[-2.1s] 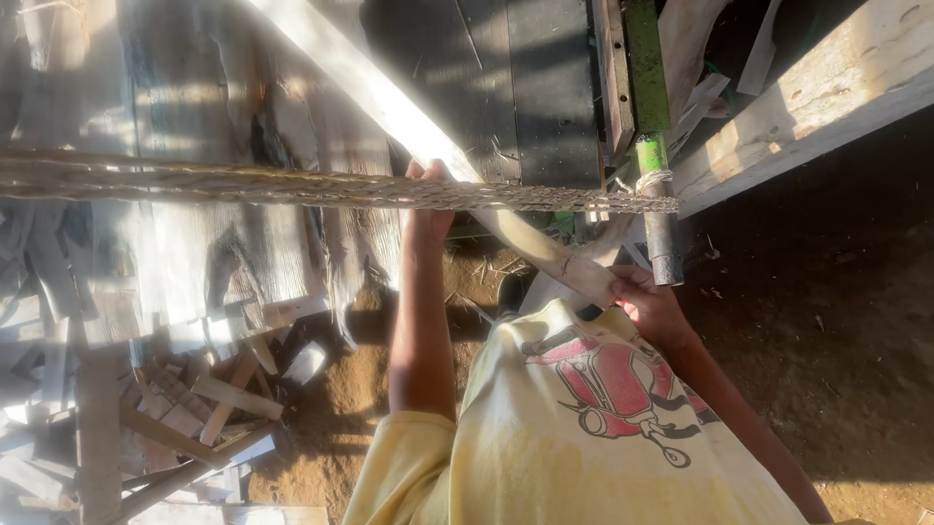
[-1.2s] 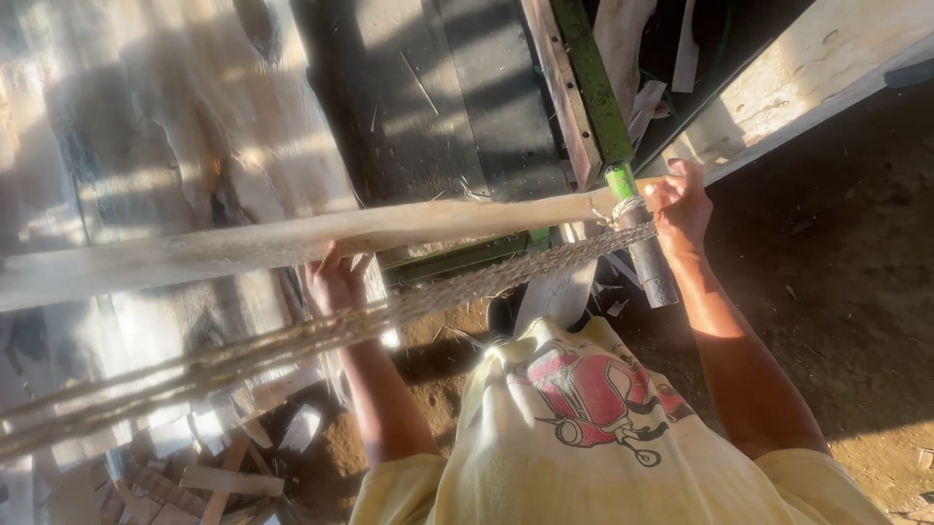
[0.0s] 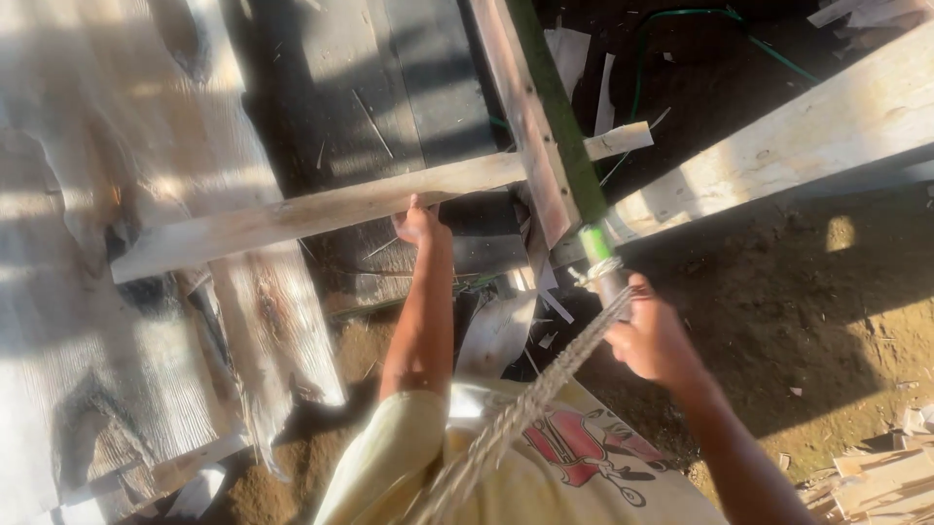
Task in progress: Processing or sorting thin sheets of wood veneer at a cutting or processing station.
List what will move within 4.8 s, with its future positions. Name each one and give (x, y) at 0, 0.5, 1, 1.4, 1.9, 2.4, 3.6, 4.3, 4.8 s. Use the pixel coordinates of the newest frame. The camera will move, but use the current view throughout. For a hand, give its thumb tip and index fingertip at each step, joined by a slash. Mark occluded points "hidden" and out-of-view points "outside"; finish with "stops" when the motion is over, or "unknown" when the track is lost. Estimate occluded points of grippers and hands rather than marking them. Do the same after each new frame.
narrow pale veneer strip: (382, 198) (317, 209) (387, 237) (377, 292) (295, 433) (459, 185) (472, 143) stops
green cutter blade lever with handle: (558, 124) (505, 126) (519, 122) (526, 110) (581, 136) (581, 136) (547, 169) (537, 170) (545, 170)
left hand: (414, 195)/(399, 193) (390, 216)/(374, 209) (399, 282)/(386, 264) (371, 310)/(375, 290) (140, 456)/(173, 415) (496, 314)/(494, 298) (485, 233)/(466, 194) (482, 230)/(464, 192) (489, 221)/(463, 186)
right hand: (608, 326)/(612, 295) (546, 325)/(554, 301) (557, 328)/(564, 304) (575, 317)/(560, 290) (451, 283)/(447, 263) (496, 278)/(502, 272) (578, 348)/(591, 289) (572, 342)/(584, 286) (570, 345)/(587, 301)

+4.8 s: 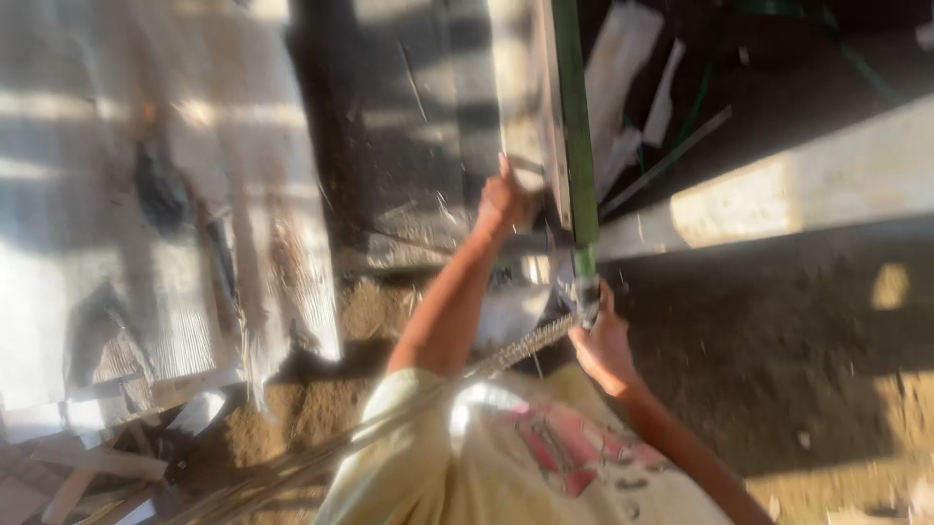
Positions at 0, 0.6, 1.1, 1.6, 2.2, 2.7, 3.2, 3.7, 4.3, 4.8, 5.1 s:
narrow pale veneer strip: (517, 99) (505, 101) (425, 77) (367, 189) (321, 226) (294, 272) (83, 339) hidden hidden hidden hidden
green cutter blade lever with handle: (574, 131) (582, 114) (600, 111) (593, 123) (544, 124) (619, 73) stops
long veneer sheet with ragged notch: (613, 73) (613, 73) (613, 73) (613, 73) (613, 73) (613, 73) (613, 73) (613, 73) (613, 73) (672, 77) (666, 98)
left hand: (512, 185)/(493, 145) (497, 219)/(490, 191) (491, 167)/(487, 165) (486, 179)/(481, 183) (458, 187)/(447, 192) (430, 273)/(421, 267) (220, 399)/(222, 377) (363, 338)/(357, 322) (477, 187)/(471, 171) stops
right hand: (566, 320)/(593, 279) (577, 304)/(596, 274) (589, 313)/(604, 278) (598, 319)/(615, 284) (557, 316)/(570, 290) (529, 292)/(521, 273) (319, 361)/(310, 344) (443, 364)/(440, 356) (533, 295)/(537, 287) (513, 275)/(520, 271) (534, 278)/(544, 276)

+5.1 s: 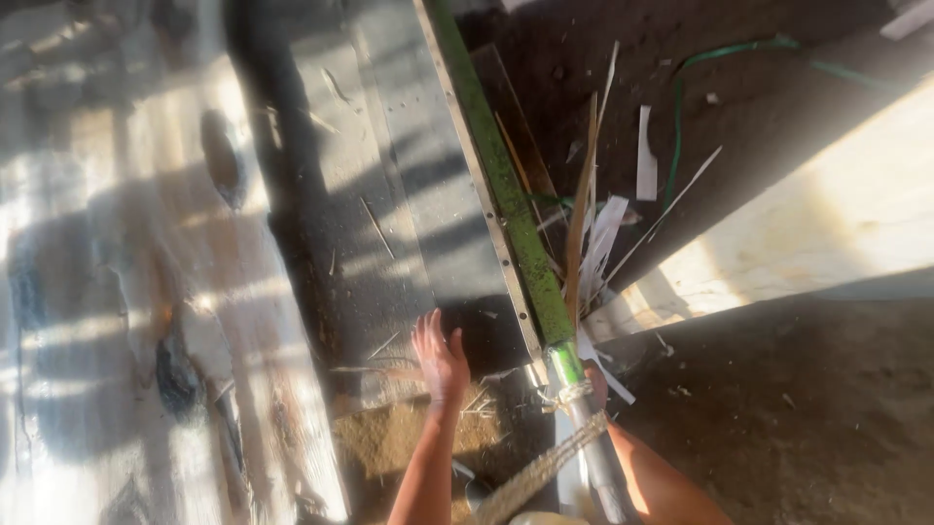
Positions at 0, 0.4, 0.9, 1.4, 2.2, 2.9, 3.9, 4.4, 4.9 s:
long veneer sheet with ragged notch: (582, 211) (594, 161) (450, 16) (388, 232) (324, 289) (445, 289) (410, 253) (408, 265) (386, 267)
left hand: (456, 327)/(435, 307) (475, 340)/(440, 311) (525, 309)/(487, 229) (413, 284)/(422, 277) (453, 426)/(421, 395) (414, 414)/(434, 384) (480, 260)/(457, 247) (442, 261)/(438, 242) (419, 261)/(419, 251)
right hand: (557, 385)/(568, 380) (624, 345)/(639, 342) (463, 89)/(458, 68) (374, 224)/(363, 205) (633, 423)/(609, 418) (552, 395)/(551, 372) (549, 469)/(547, 450) (537, 488)/(542, 464) (521, 512)/(515, 470)

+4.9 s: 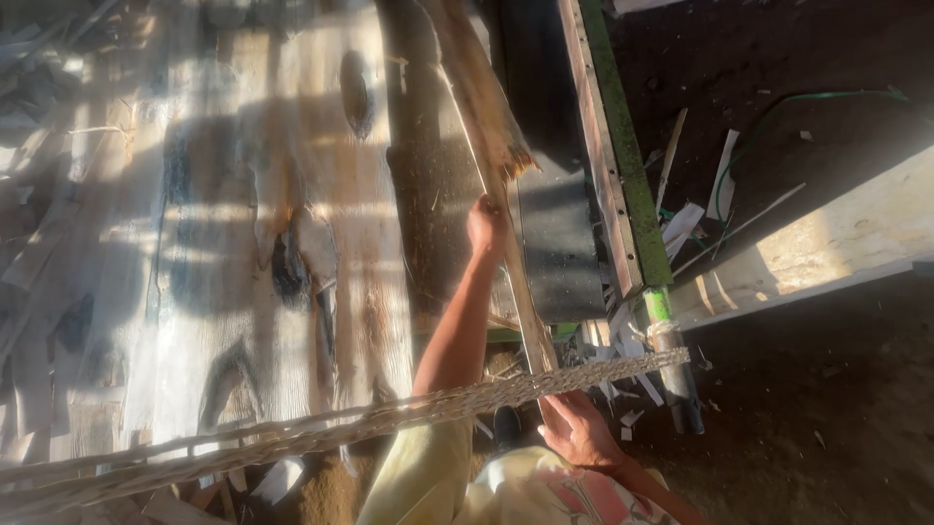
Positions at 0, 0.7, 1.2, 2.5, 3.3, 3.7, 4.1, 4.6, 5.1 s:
green cutter blade lever with handle: (628, 168) (628, 168) (628, 168) (622, 195) (591, 175) (593, 176) (593, 184) (606, 191) (584, 199)
long veneer sheet with ragged notch: (493, 182) (507, 232) (527, 219) (538, 227) (551, 214) (549, 214) (551, 217) (560, 221) (551, 218)
left hand: (496, 205)/(497, 197) (494, 205)/(497, 191) (525, 299)/(532, 290) (539, 341)/(530, 314) (554, 329)/(544, 298) (556, 331)/(545, 300) (556, 327)/(546, 295) (562, 326)/(552, 294) (566, 322)/(551, 292)
right hand: (543, 426)/(546, 390) (590, 405)/(596, 392) (602, 393)/(629, 385) (641, 390)/(650, 349) (631, 393)/(638, 349) (633, 389)/(641, 345) (633, 389)/(640, 344) (634, 394)/(643, 363) (619, 396)/(629, 376)

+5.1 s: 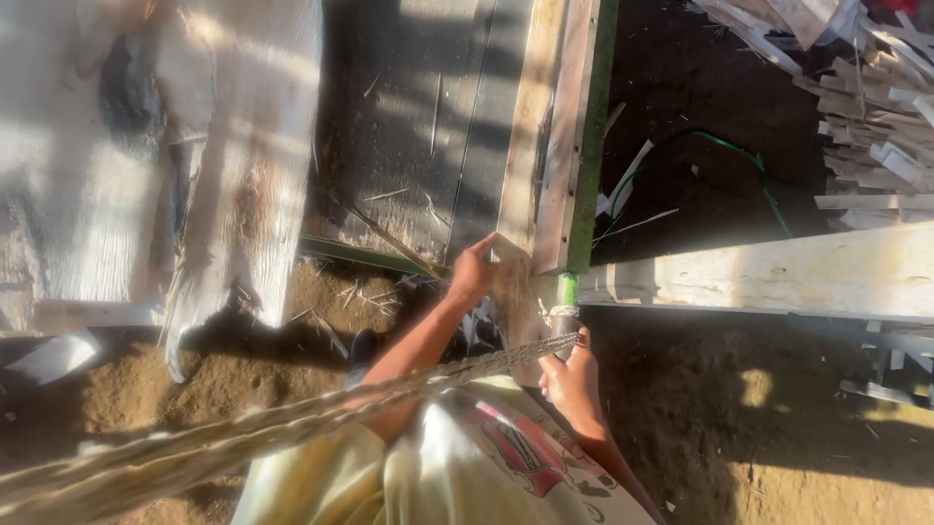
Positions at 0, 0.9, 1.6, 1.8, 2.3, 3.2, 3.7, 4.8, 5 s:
green cutter blade lever with handle: (587, 153) (583, 179) (599, 169) (597, 179) (597, 179) (626, 167) (598, 164) (703, 149) (703, 149)
long veneer sheet with ragged notch: (522, 160) (522, 182) (502, 156) (522, 170) (519, 176) (545, 139) (537, 146) (499, 102) (477, 107)
left hand: (500, 268)/(494, 234) (512, 250)/(504, 223) (472, 247)/(472, 231) (486, 238)/(488, 240) (492, 248)/(494, 239) (521, 204)/(517, 182) (523, 199)/(511, 184) (435, 208)/(433, 201) (421, 239)/(421, 236)
right hand: (543, 351)/(554, 335) (542, 341)/(563, 321) (598, 332)/(577, 300) (565, 320)/(563, 300) (558, 303)/(556, 296) (568, 342)/(611, 300) (535, 331)/(562, 302) (455, 260)/(456, 240) (440, 222)/(445, 197)

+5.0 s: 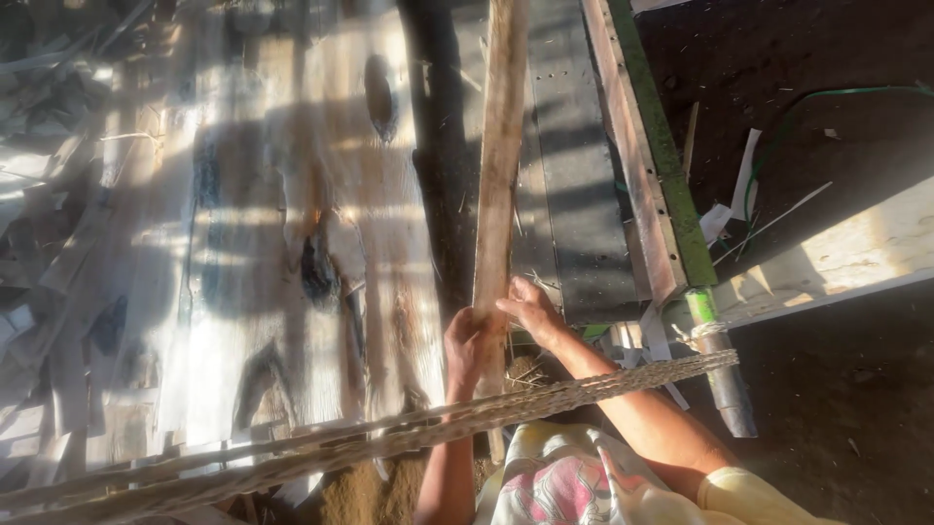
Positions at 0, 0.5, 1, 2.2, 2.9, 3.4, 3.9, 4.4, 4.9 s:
green cutter blade lever with handle: (664, 160) (664, 160) (664, 160) (674, 204) (639, 200) (629, 227) stops
long veneer sheet with ragged notch: (496, 197) (305, 190) (359, 283) (425, 272) (404, 276) (411, 221) (468, 230) (471, 256) (468, 234)
left hand: (486, 319)/(486, 315) (358, 222)/(326, 195) (377, 283)/(370, 273) (485, 264)/(476, 265) (485, 260)/(470, 256) (501, 285)/(497, 279) (526, 322)/(505, 309) (521, 349)/(512, 342) (483, 315)/(496, 315)
right hand: (497, 299)/(499, 275) (495, 298)/(477, 274) (614, 355)/(610, 343) (678, 382)/(699, 329) (656, 381)/(673, 353) (618, 389)/(622, 368) (593, 395)/(580, 382) (569, 374)/(563, 371) (571, 392)/(557, 382)

